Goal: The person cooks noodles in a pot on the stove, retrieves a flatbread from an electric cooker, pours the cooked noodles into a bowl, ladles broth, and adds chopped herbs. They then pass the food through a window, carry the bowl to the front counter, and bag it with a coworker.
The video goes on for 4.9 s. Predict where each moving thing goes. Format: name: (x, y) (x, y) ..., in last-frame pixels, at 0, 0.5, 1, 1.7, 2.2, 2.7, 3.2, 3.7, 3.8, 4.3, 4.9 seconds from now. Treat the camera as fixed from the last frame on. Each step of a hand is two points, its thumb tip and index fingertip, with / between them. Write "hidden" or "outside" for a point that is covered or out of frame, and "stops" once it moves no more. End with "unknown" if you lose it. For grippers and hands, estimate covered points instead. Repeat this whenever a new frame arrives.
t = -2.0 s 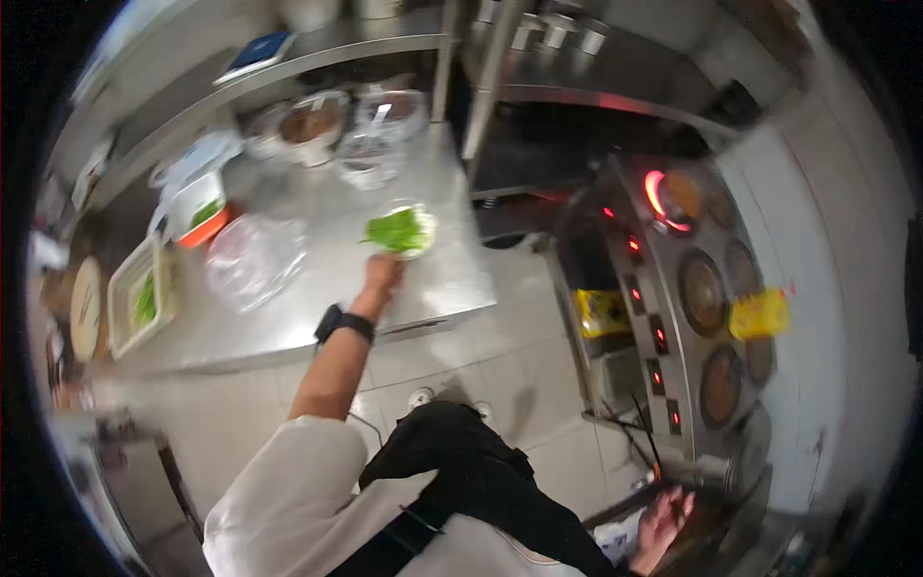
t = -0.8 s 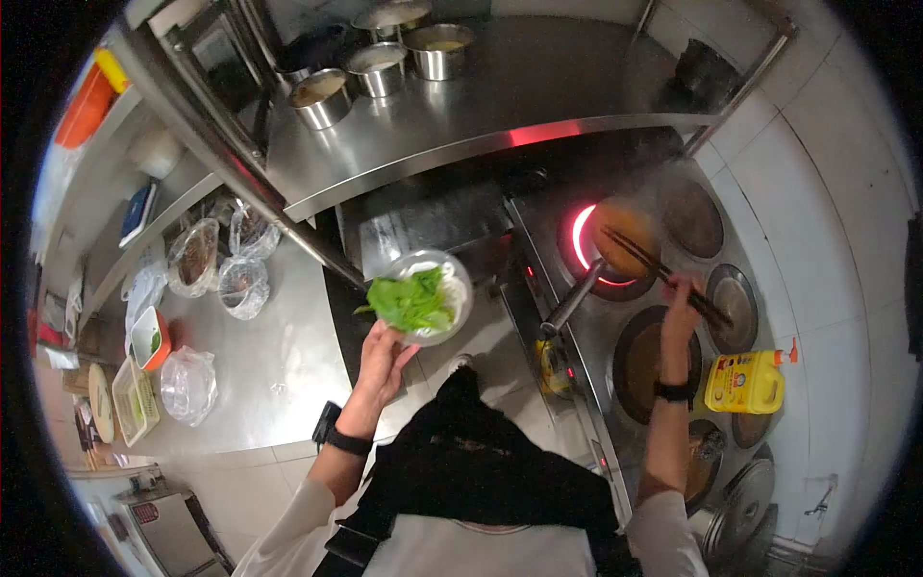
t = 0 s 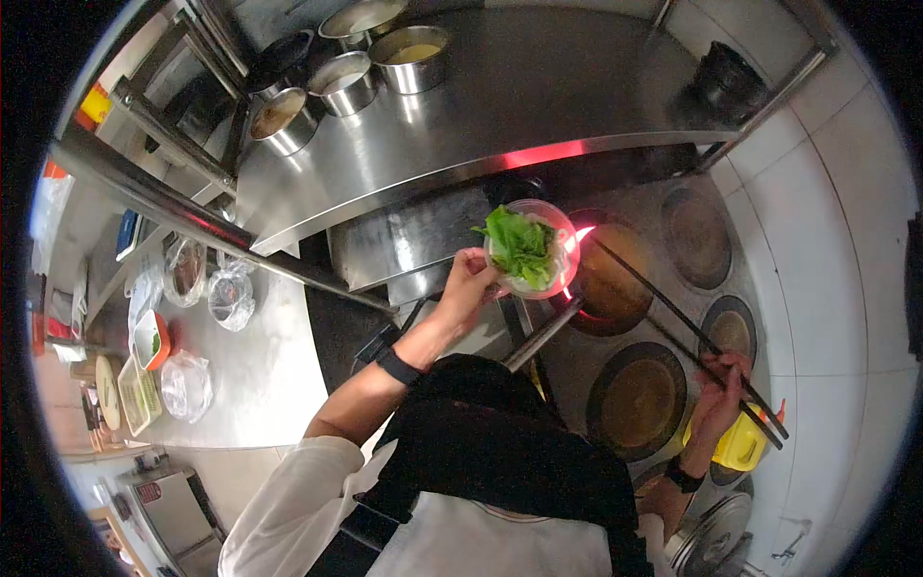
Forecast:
clear plastic bowl: (532, 250) (592, 247) (624, 244) (530, 242) (519, 305) (526, 303) (503, 285) (508, 277) (507, 275) (502, 271) (494, 268)
leafy greens and noodles: (522, 247) (591, 250) (631, 277) (609, 269) (606, 274) (612, 267) stops
long dark chopsticks: (692, 340) (694, 350) (708, 367) (695, 335) (673, 337) (680, 344) (698, 358) (693, 347) (673, 339) (664, 351) (670, 350)
left hand: (496, 266)/(490, 257) (574, 264)/(567, 237) (603, 275)/(619, 234) (498, 273)/(499, 253) (477, 313)/(505, 316) (485, 315)/(515, 317) (464, 302)/(492, 300) (471, 300)/(489, 299) (471, 298)/(489, 297) (465, 296)/(483, 293) (460, 295)/(481, 292)
right hand: (741, 370)/(725, 360) (729, 365)/(708, 355) (735, 374)/(720, 365) (715, 332)/(697, 329) (689, 337)/(676, 335) (694, 339)/(682, 343) (716, 352)/(702, 349) (702, 342)/(689, 343) (677, 330)/(668, 329) (677, 348)/(665, 348) (683, 347)/(673, 349)

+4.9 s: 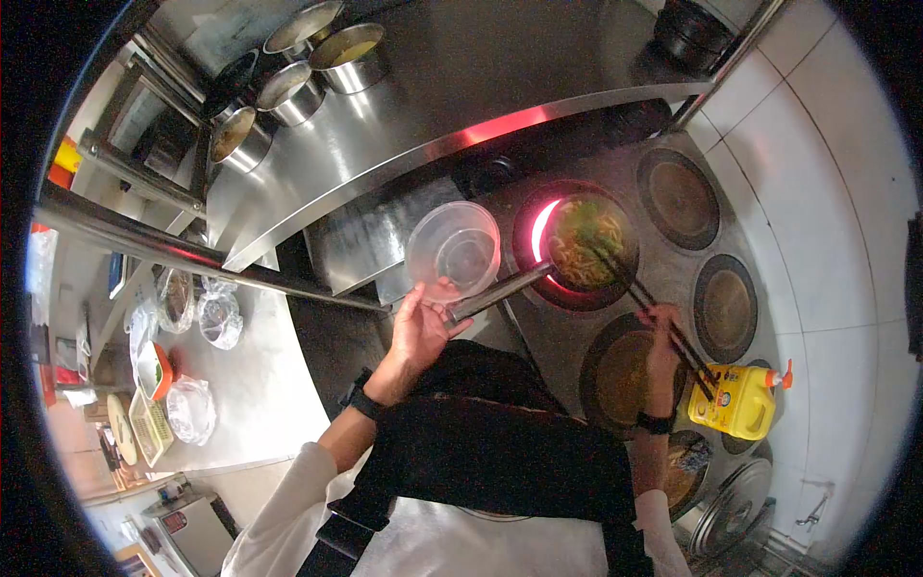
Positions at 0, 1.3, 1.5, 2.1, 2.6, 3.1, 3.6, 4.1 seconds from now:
clear plastic bowl: (453, 252) (456, 256) (454, 259) (365, 392) (305, 549) outside outside outside
long dark chopsticks: (655, 317) (676, 334) (662, 317) (705, 322) (349, 522) (243, 419) hidden hidden
left hand: (419, 284)/(445, 279) (419, 283)/(446, 280) (417, 291)/(440, 283) (353, 460)/(343, 393) (323, 572)/(326, 560) outside outside outside
right hand: (668, 313)/(658, 316) (693, 328)/(679, 327) (685, 323)/(673, 325) (756, 339)/(737, 331) (350, 523)/(348, 519) (246, 423)/(241, 414) outside outside

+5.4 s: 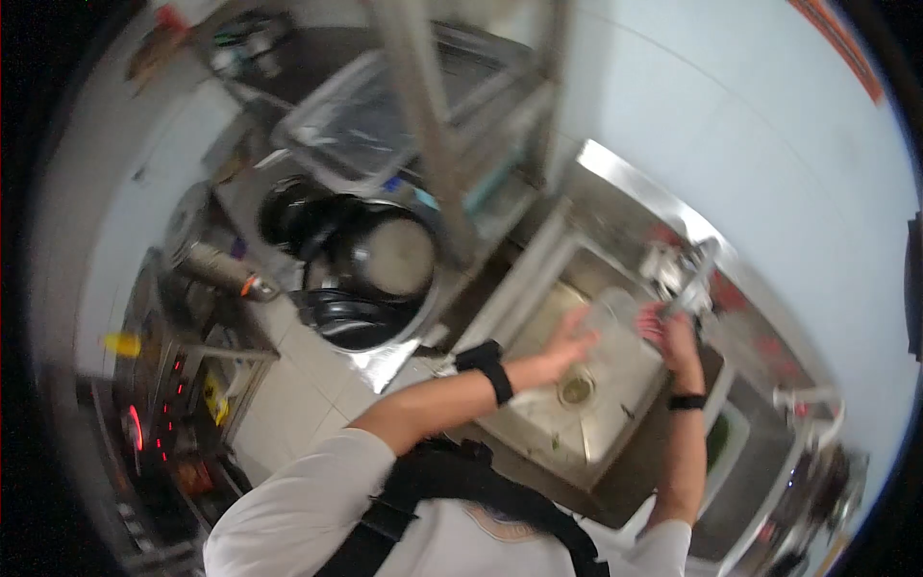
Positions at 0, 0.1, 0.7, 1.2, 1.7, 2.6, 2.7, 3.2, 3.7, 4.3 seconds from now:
clear plastic bowl: (613, 323) (615, 329) (606, 332) (642, 359) (623, 342) (584, 439) (584, 441) outside outside hidden
left hand: (596, 336)/(586, 308) (598, 342)/(588, 316) (579, 325)/(582, 307) (613, 352)/(617, 341) (595, 338)/(597, 316) (471, 439)/(484, 427) (472, 444)/(484, 434) (461, 501)/(472, 506) outside outside
right hand: (658, 313)/(648, 309) (618, 327)/(618, 321) (596, 357)/(593, 348) (663, 342)/(664, 339) (695, 302)/(694, 286) (611, 454)/(603, 451) (596, 467)/(588, 468) outside outside unknown

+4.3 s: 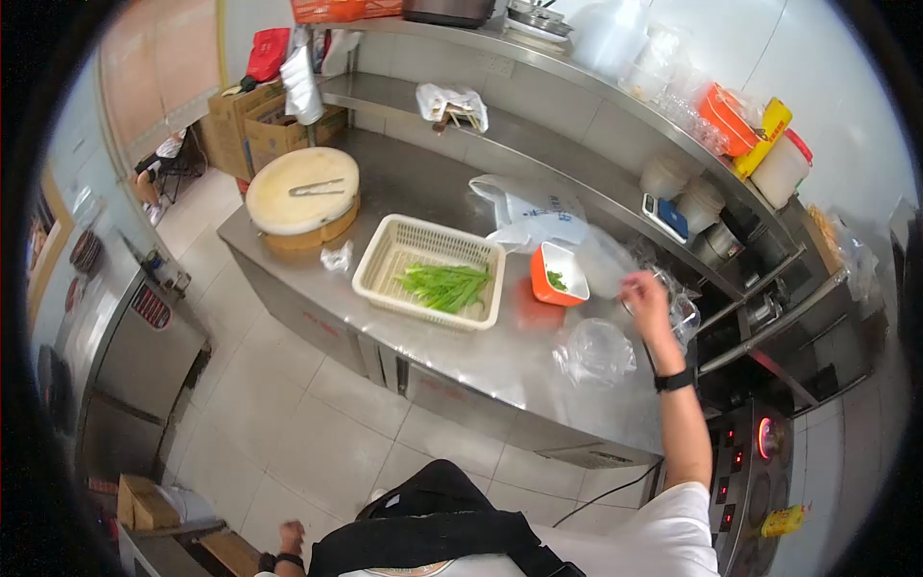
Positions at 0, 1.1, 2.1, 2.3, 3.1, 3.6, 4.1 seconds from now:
left hand: (298, 517)/(301, 521) (360, 417)/(356, 394) (242, 511)/(240, 501) (189, 507)/(184, 500) unknown
right hand: (627, 289)/(627, 281) (605, 157)/(602, 147) (221, 400)/(226, 406) (175, 390)/(177, 388) unknown

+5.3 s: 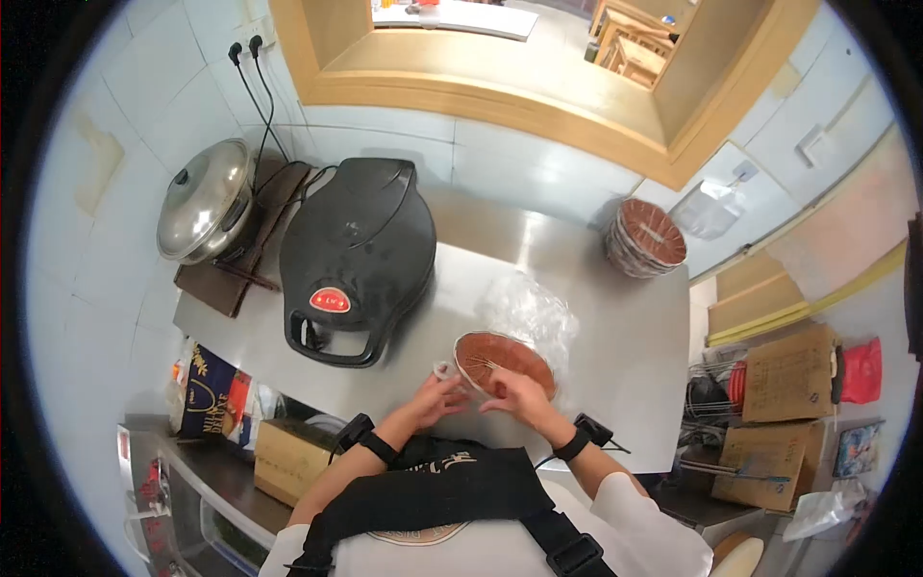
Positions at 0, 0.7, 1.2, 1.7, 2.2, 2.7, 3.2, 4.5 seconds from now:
brown woven basket plate: (503, 366) (543, 323) (657, 233) stops
clear plastic bag: (522, 329) (511, 355) (511, 344) (521, 361) (481, 373) (506, 353) (529, 330) (542, 313)
left hand: (458, 381)/(457, 370) (438, 382)/(445, 368) (437, 373)/(439, 364) (410, 349)/(415, 348) (439, 401)/(448, 403) (414, 442)/(404, 448) (471, 365)/(481, 335) (358, 472)/(360, 462)
right hand: (490, 404)/(500, 388) (572, 346)/(566, 331) (591, 274)/(593, 247) (621, 331)/(620, 327) (534, 384)/(526, 352) (500, 349)/(498, 330) (540, 318)/(546, 298) (473, 358)/(464, 345)

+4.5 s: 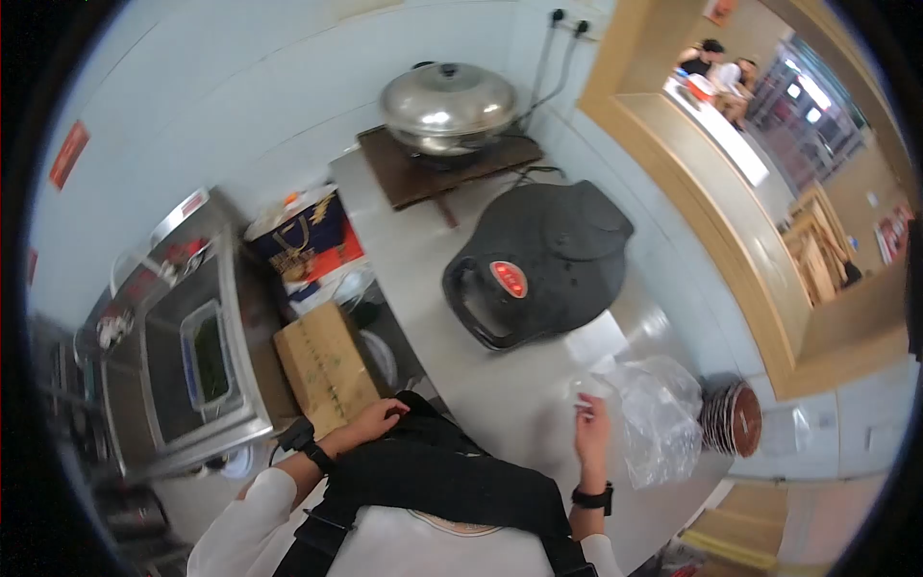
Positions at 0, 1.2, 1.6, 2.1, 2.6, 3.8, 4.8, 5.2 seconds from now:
left hand: (399, 416)/(408, 409) outside outside outside outside unknown
right hand: (578, 410)/(581, 397) (281, 554)/(283, 549) (221, 562)/(222, 558) outside outside unknown

